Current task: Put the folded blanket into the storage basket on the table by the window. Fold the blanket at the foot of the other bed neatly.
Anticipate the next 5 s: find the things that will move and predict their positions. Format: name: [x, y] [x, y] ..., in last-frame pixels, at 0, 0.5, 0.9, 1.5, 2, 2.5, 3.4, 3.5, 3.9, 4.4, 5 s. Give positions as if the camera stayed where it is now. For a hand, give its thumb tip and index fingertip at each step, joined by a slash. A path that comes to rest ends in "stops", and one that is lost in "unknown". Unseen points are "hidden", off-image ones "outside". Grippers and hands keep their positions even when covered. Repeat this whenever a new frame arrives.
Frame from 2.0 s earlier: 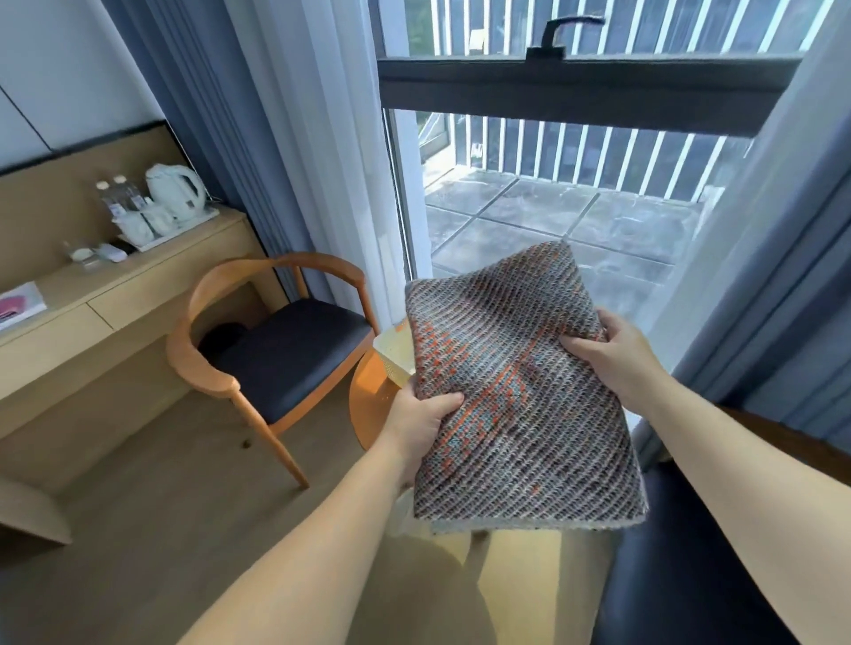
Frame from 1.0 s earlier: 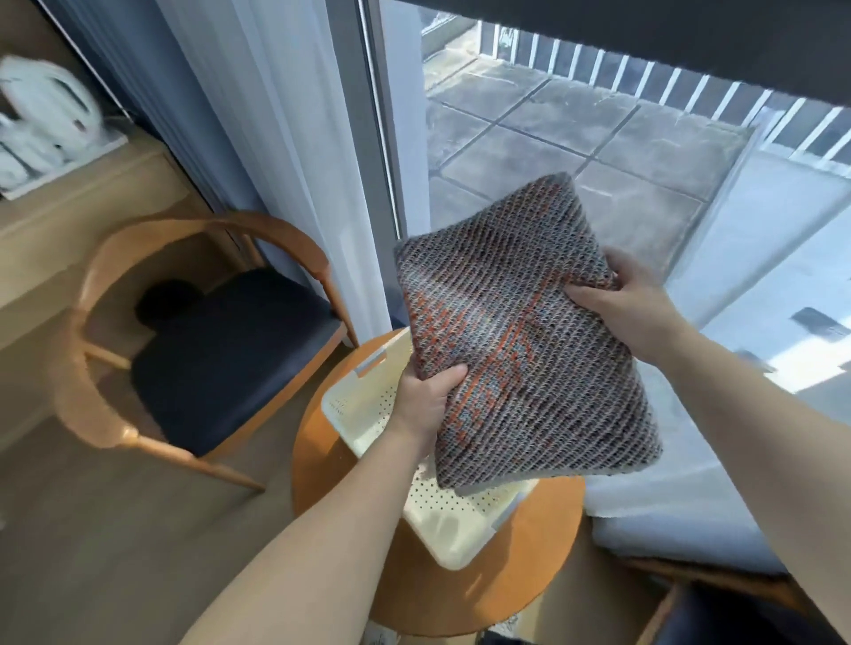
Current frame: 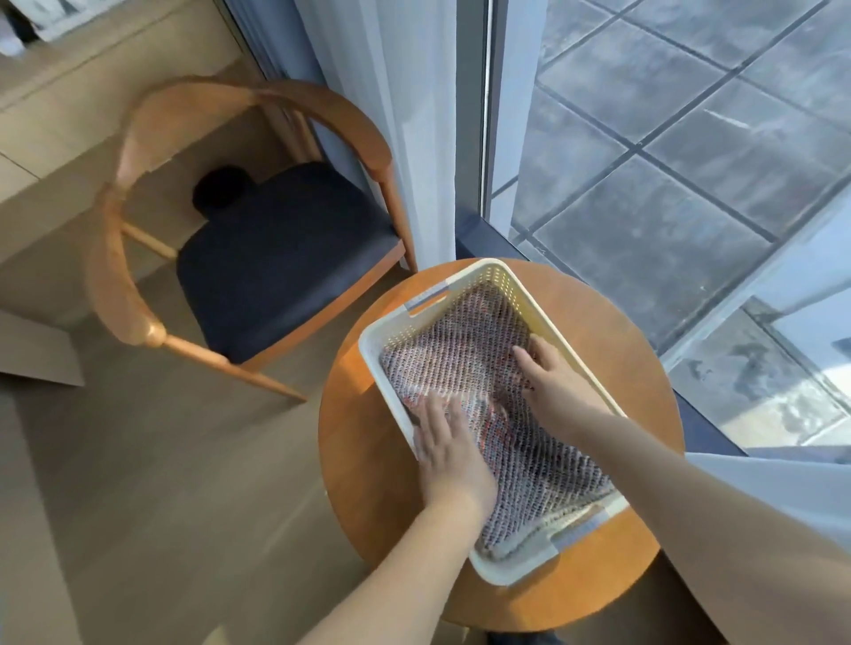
folded brown-grey woven blanket: [495, 415] [485, 409] [488, 402] [482, 433] [482, 433] hidden hidden hidden hidden hidden hidden
left hand: [478, 451]/[441, 386] [497, 519]/[460, 421] [520, 537]/[498, 430] [433, 405]/[425, 364] [33, 414]/[8, 351] outside unknown
right hand: [525, 383]/[517, 337] [514, 428]/[533, 380] [510, 441]/[536, 391] [449, 375]/[469, 328] [128, 343]/[152, 268] outside unknown

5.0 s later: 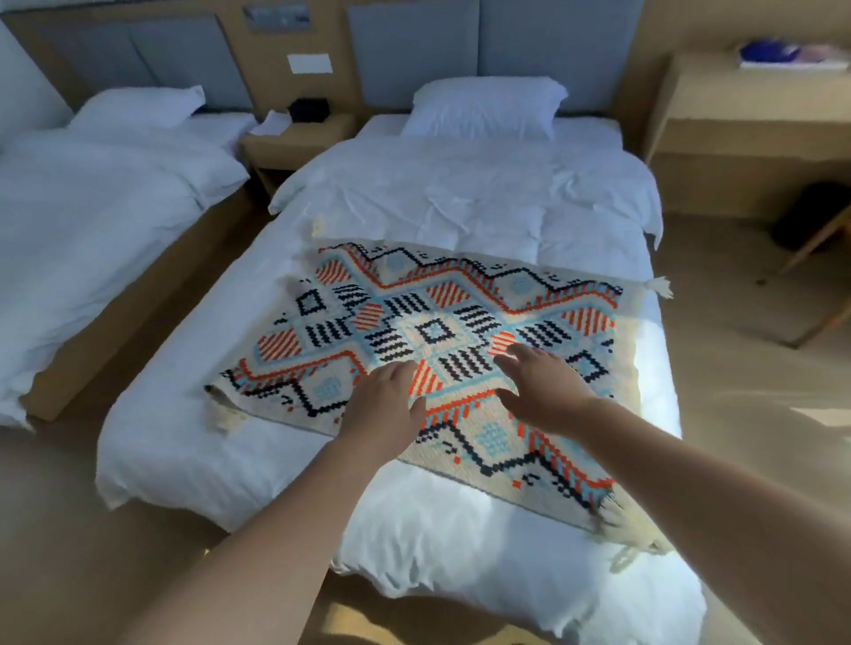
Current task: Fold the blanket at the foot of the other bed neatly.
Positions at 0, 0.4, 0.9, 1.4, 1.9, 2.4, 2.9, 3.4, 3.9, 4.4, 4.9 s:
geometric patterned blanket with tassels: [439, 346] [439, 346] [439, 346] [439, 346] [492, 350] [459, 371] [429, 382] [440, 390] [448, 400] [427, 389] [468, 392]
left hand: [425, 391]/[412, 357] [502, 342]/[497, 310] [568, 309]/[564, 287] [576, 306]/[569, 286] [574, 294]/[571, 272] [542, 310]/[544, 309] [518, 367]/[524, 367] [517, 441]/[523, 438] [511, 500]/[522, 493] [503, 491]/[508, 472] [355, 440]/[363, 425]
right hand: [495, 388]/[493, 351] [596, 355]/[599, 330] [633, 312]/[632, 306] [638, 294]/[628, 276] [637, 298]/[634, 299] [624, 332]/[619, 334] [632, 396]/[628, 398] [641, 468]/[636, 468] [658, 553]/[653, 545] [610, 530]/[613, 503] [447, 463]/[457, 449]

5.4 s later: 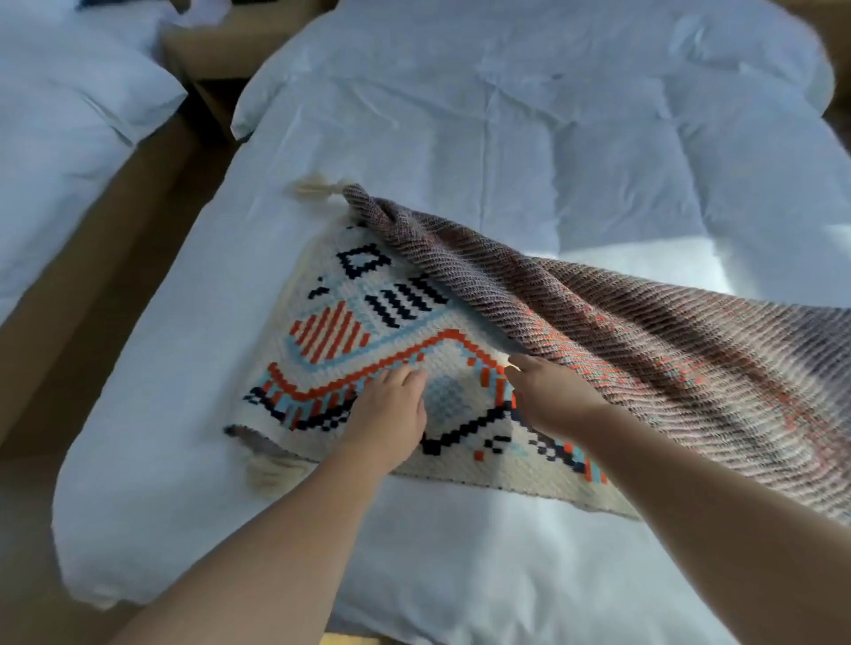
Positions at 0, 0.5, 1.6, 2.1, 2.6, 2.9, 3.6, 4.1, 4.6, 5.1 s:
geometric patterned blanket with tassels: [552, 352] [581, 399] [590, 376] [587, 373] [558, 369] [557, 362] [550, 366] [568, 371] [576, 371] [579, 362]
left hand: [421, 393]/[425, 363] [435, 300]/[447, 287] [404, 285]/[418, 283] [332, 282]/[356, 291] [269, 349]/[291, 347] [298, 392]/[294, 351] [230, 371]/[250, 375] [258, 449]/[262, 413] [199, 426]/[220, 424] [321, 469]/[336, 429]
right hand: [523, 389]/[512, 378] [532, 303]/[518, 285] [478, 318]/[485, 291] [465, 336]/[465, 344] [384, 372]/[401, 376] [401, 394]/[414, 398] [442, 409]/[438, 403] [434, 457]/[434, 441] [435, 457]/[433, 430] [512, 476]/[514, 433]

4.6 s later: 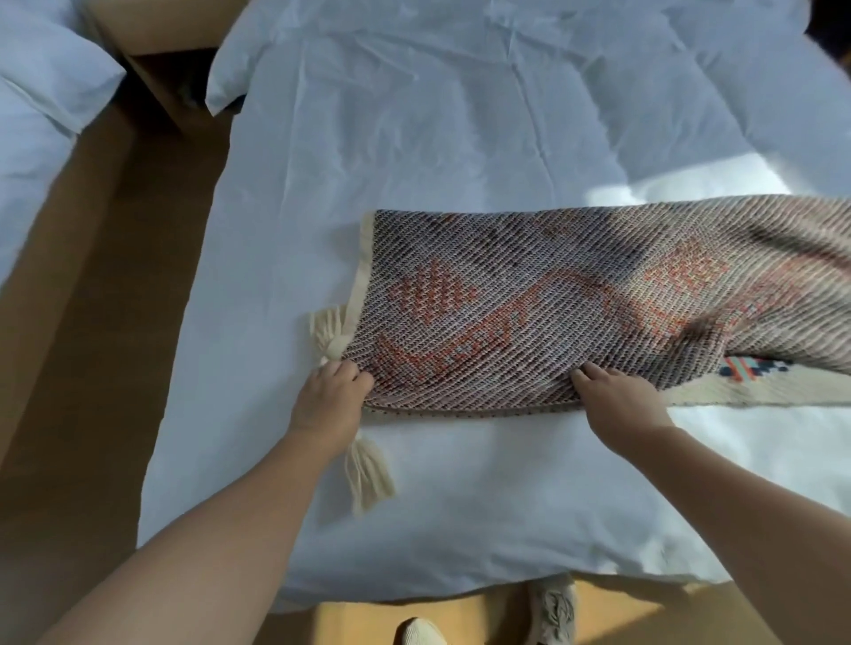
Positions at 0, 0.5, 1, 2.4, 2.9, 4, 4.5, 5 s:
geometric patterned blanket with tassels: [625, 306] [661, 298] [695, 307] [804, 303] [826, 299] outside outside [824, 278]
left hand: [332, 408]/[350, 402] [491, 421]/[482, 383] [694, 376]/[693, 358] outside outside outside outside outside
right hand: [593, 389]/[573, 366] [671, 392]/[662, 351] [822, 385]/[822, 371] outside outside outside outside outside

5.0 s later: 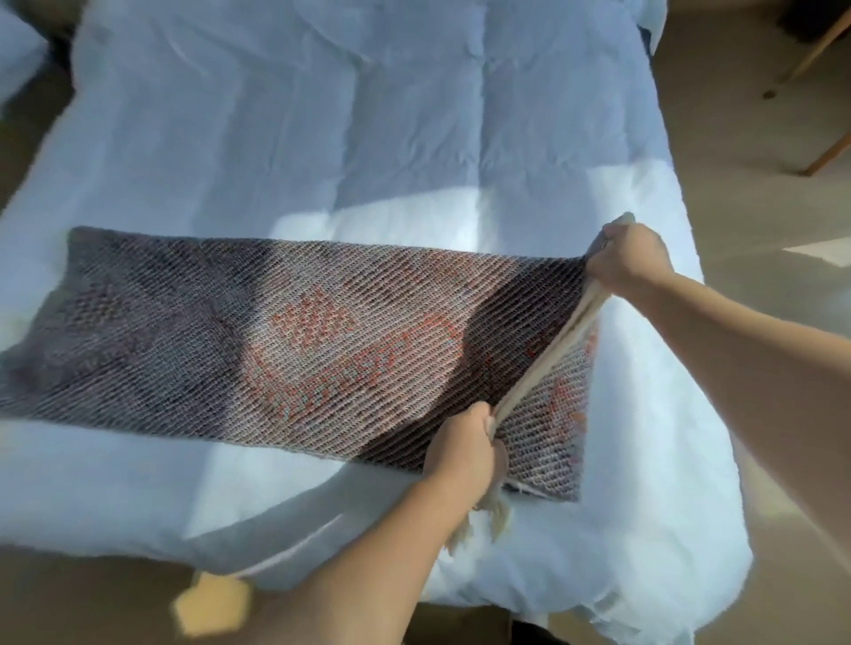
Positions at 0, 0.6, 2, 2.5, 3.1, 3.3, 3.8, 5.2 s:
geometric patterned blanket with tassels: [332, 346] [178, 369] [26, 333] [95, 321] [171, 338] [169, 334] [170, 333] [27, 322]
left hand: [484, 434]/[488, 436] [180, 445]/[189, 462] outside [3, 364]/[14, 333] [237, 394]/[258, 354] [279, 461]/[309, 415] [290, 443]/[294, 428] outside
right hand: [608, 256]/[609, 245] [331, 190]/[327, 178] [18, 217]/[30, 209] [44, 258]/[55, 223] [260, 276]/[297, 245] [279, 292]/[311, 259] [304, 259]/[313, 260] [70, 197]/[60, 192]

